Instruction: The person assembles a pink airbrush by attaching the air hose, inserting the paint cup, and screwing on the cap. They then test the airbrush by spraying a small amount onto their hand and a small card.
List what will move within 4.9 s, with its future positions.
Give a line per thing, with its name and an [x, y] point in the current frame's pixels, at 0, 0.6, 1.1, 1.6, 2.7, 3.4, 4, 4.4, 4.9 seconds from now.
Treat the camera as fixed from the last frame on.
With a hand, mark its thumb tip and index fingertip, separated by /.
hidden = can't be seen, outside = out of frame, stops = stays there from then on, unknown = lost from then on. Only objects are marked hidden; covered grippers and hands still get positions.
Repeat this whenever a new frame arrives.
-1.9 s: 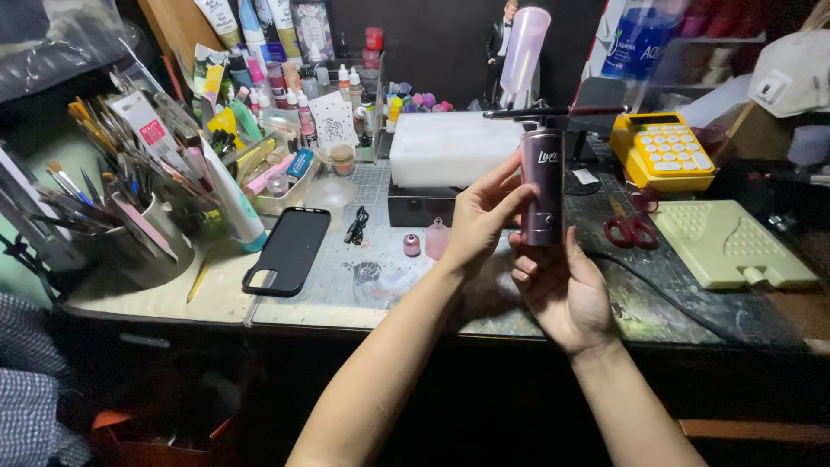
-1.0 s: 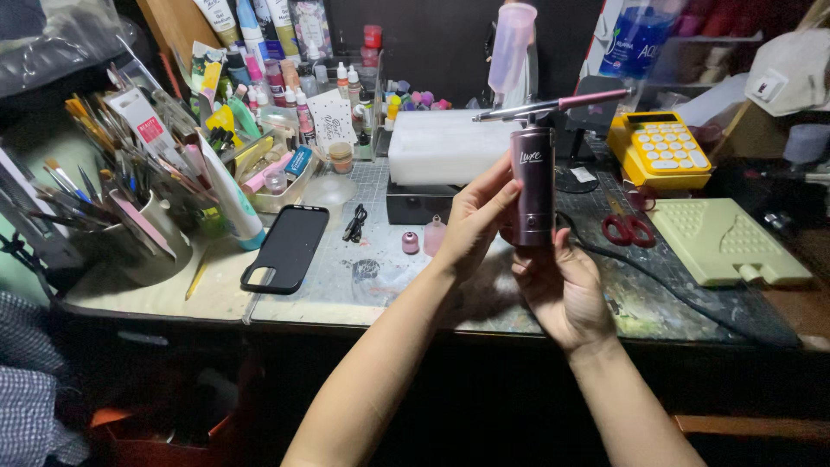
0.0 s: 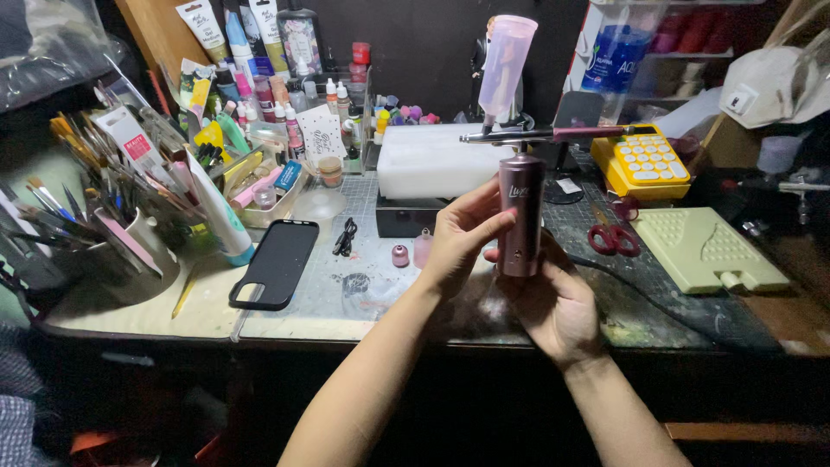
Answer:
pink cordless airbrush: [521, 197] [520, 200] [528, 209] [530, 210] [537, 220] [531, 223] [519, 240] [520, 241] [520, 247]
tall translucent pink paint cup: [504, 65] [510, 72] [522, 80] [524, 80] [546, 86] [515, 100] [480, 129] [481, 132] [474, 139]
left hand: [511, 219]/[507, 173] [513, 223]/[507, 178] [520, 232]/[516, 186] [523, 233]/[518, 185] [528, 241]/[526, 191] [376, 161]/[446, 135] [351, 149]/[443, 120] stops
right hand: [542, 251]/[517, 223] [541, 253]/[512, 229] [529, 265]/[516, 249] [530, 267]/[514, 257] [557, 212]/[584, 155] [554, 181]/[530, 149] [531, 189]/[504, 174] [530, 188]/[512, 177] [527, 193]/[502, 182]

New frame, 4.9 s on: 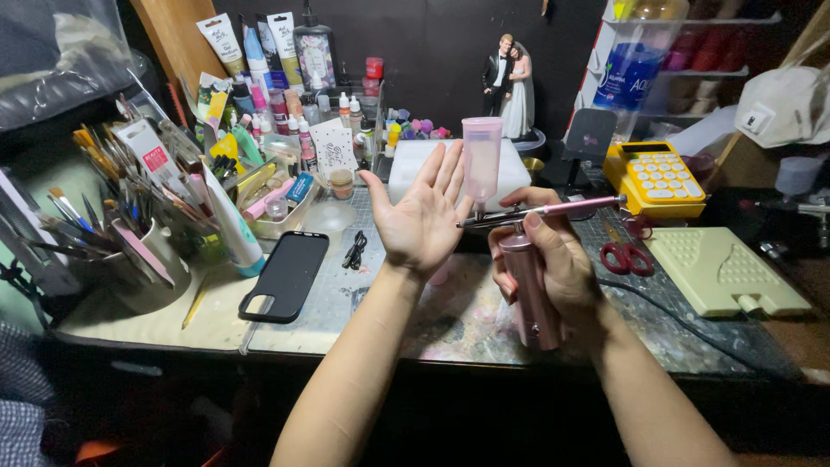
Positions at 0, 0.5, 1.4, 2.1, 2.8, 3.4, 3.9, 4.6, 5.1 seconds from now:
pink cordless airbrush: [527, 269] [522, 276] [510, 269] [511, 271] [513, 273] [516, 275] [513, 272] [504, 272] [518, 272]
tall translucent pink paint cup: [481, 158] [470, 168] [464, 159] [459, 159] [464, 161] [466, 165] [460, 163] [450, 162] [468, 161]
left hand: [355, 171]/[450, 142] [348, 175]/[453, 147] [345, 196]/[433, 165] [344, 193]/[442, 155] stops
right hand: [534, 214]/[509, 201] [524, 225]/[506, 212] [515, 222]/[501, 208] [516, 224]/[489, 203] [517, 223]/[503, 209] [519, 227]/[508, 212] [513, 223]/[501, 210] [503, 225]/[491, 210] [521, 224]/[507, 210]

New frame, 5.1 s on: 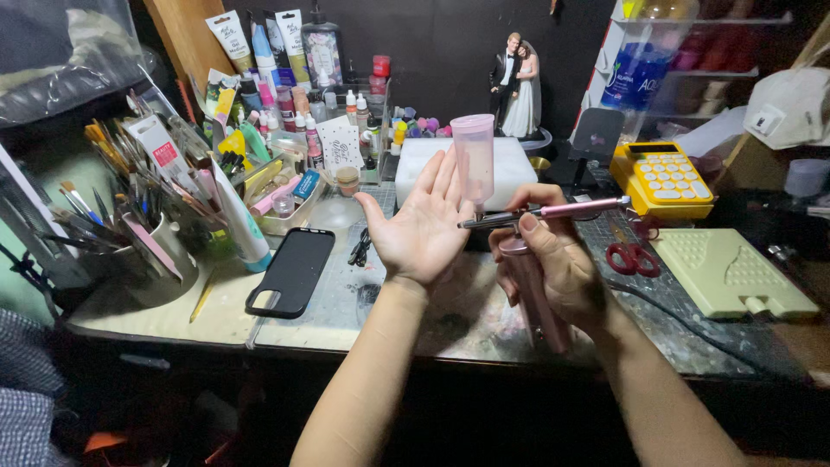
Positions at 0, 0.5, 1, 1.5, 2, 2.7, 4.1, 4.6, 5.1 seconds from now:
pink cordless airbrush: [524, 270] [527, 272] [528, 267] [560, 225] [557, 225] [561, 229] [550, 228] [520, 236] [501, 239]
tall translucent pink paint cup: [475, 157] [475, 162] [487, 151] [571, 87] [564, 89] [569, 92] [568, 87] [541, 117] [512, 135]
left hand: [348, 190]/[447, 151] [349, 188]/[451, 150] [352, 189]/[450, 150] [496, 224]/[513, 221] [545, 287]/[550, 254] [543, 292]/[548, 258] [522, 280]/[529, 248] [411, 222]/[424, 227] [403, 226]/[415, 229]
right hand: [527, 222]/[513, 207] [529, 225]/[515, 210] [540, 217]/[525, 188] [605, 165]/[543, 188] [597, 164]/[536, 181] [596, 175]/[538, 187] [560, 215]/[563, 160] [519, 244]/[551, 183] [498, 242]/[530, 196]

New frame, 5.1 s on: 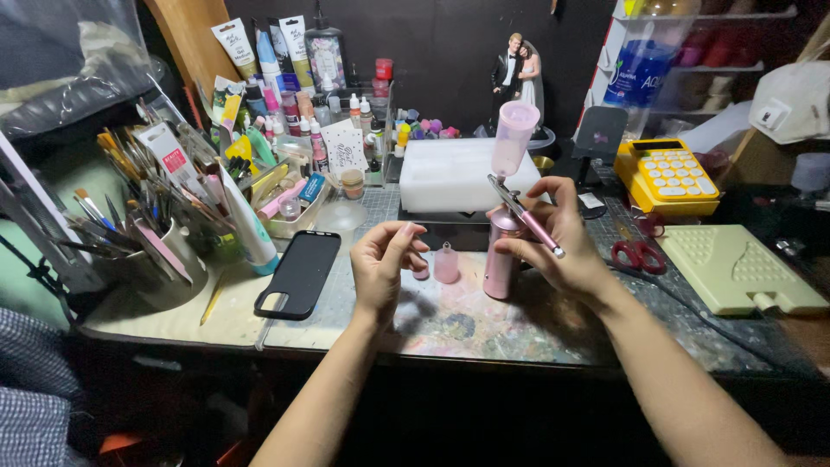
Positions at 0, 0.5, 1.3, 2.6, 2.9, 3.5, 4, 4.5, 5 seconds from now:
long black cable with yellow plug: [682, 306] [682, 306] [696, 299] [701, 302] [706, 301] [704, 295] [605, 283] [654, 230] [601, 243]
left hand: [407, 229]/[419, 231] [440, 241]/[442, 235] [522, 254]/[517, 216] [520, 257]/[522, 225] [519, 255]/[522, 220] [519, 256]/[520, 220] [519, 258]/[521, 218] [521, 259]/[525, 219] [509, 258]/[519, 214]
right hand: [500, 244]/[532, 197] [510, 272]/[525, 204] [530, 281]/[536, 260] [548, 284]/[533, 257] [549, 285]/[529, 257] [531, 286]/[525, 263] [587, 291]/[587, 274] [646, 239]/[654, 233] [604, 249]/[614, 237]

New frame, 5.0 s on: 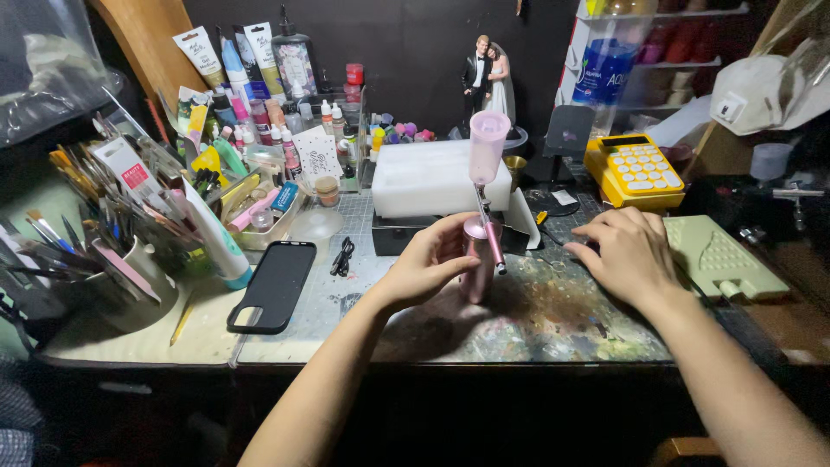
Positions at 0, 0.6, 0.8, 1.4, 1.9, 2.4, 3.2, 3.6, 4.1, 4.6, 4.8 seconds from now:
tall translucent pink paint cup: [486, 147] [469, 155] stops
long black cable with yellow plug: [564, 244] [665, 260] stops
left hand: [475, 263]/[483, 219] [474, 256]/[459, 222] [430, 243]/[419, 206] [433, 232]/[427, 196] [456, 216]/[465, 207] stops
right hand: [570, 249]/[579, 237] [490, 274]/[475, 248] [483, 275]/[478, 257] [560, 180]/[569, 186] [442, 160]/[476, 137] [462, 169]/[461, 113] [448, 177]/[487, 74] [453, 173]/[491, 78] [453, 196]/[484, 74] [443, 184]/[493, 103] [454, 179]/[486, 103]

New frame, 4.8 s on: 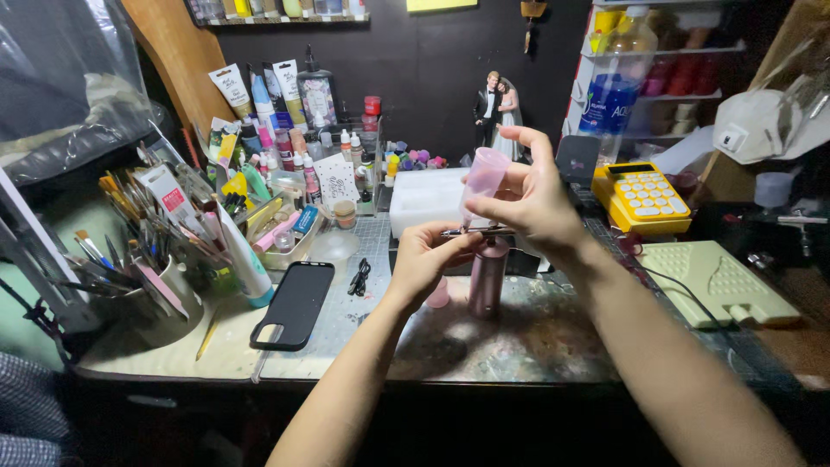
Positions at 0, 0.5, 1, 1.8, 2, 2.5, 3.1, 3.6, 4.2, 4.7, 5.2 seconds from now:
tall translucent pink paint cup: [482, 182] [484, 182] [485, 181] [486, 181] [484, 179] [487, 180] [488, 179] [489, 179] [490, 178] [494, 174] [612, 167]
right hand: [471, 203]/[502, 132] [469, 212]/[502, 123] [466, 211]/[509, 146] [458, 212]/[500, 129] [464, 200]/[497, 133] [460, 206]/[505, 145] [479, 198]/[502, 134] [458, 211]/[509, 118] [462, 204]/[506, 151] [469, 199]/[495, 139] [627, 176]/[655, 138]

